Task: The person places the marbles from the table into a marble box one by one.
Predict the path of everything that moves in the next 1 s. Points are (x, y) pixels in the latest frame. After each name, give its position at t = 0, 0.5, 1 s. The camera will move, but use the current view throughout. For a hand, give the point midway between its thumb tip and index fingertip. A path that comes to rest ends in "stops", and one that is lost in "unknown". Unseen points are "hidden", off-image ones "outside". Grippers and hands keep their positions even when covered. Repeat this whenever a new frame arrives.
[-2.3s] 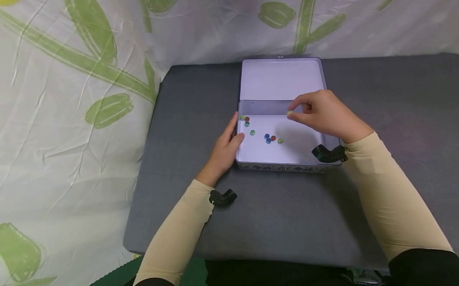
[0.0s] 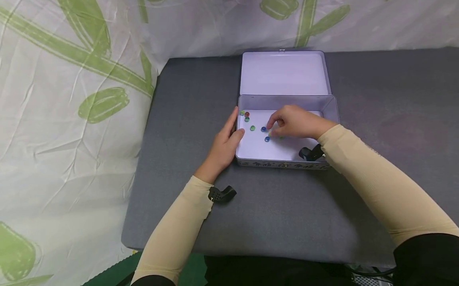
yellow-green glass marble: (270, 133) (279, 137) (279, 137)
right hand: (266, 133) (266, 130) (270, 123)

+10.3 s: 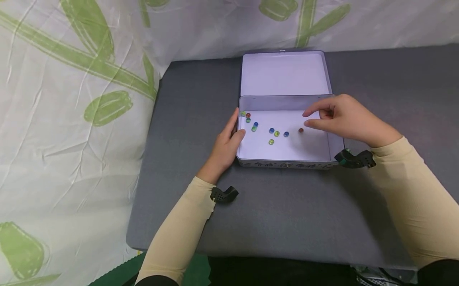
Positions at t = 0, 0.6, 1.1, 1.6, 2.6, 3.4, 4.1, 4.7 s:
green glass marble: hidden (349, 150) (349, 150) (349, 150) (349, 150) (351, 145) (348, 123) (317, 113)
right hand: (301, 122) (322, 125) (336, 128) (347, 137) (344, 151) (345, 147) (342, 126) (312, 117)

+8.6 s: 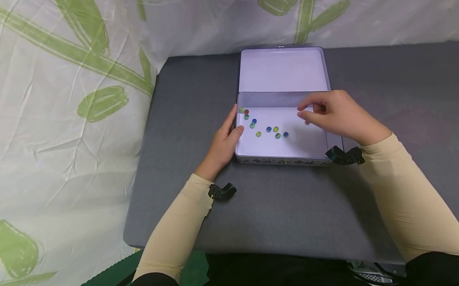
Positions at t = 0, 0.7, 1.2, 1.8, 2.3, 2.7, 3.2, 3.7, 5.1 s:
light blue glass marble: hidden (363, 154) (363, 154) (363, 154) (363, 154) (363, 153) (364, 153) (365, 142) (306, 102)
right hand: (294, 114) (322, 121) (339, 130) (354, 142) (360, 151) (356, 154) (357, 154) (358, 145) (301, 107)

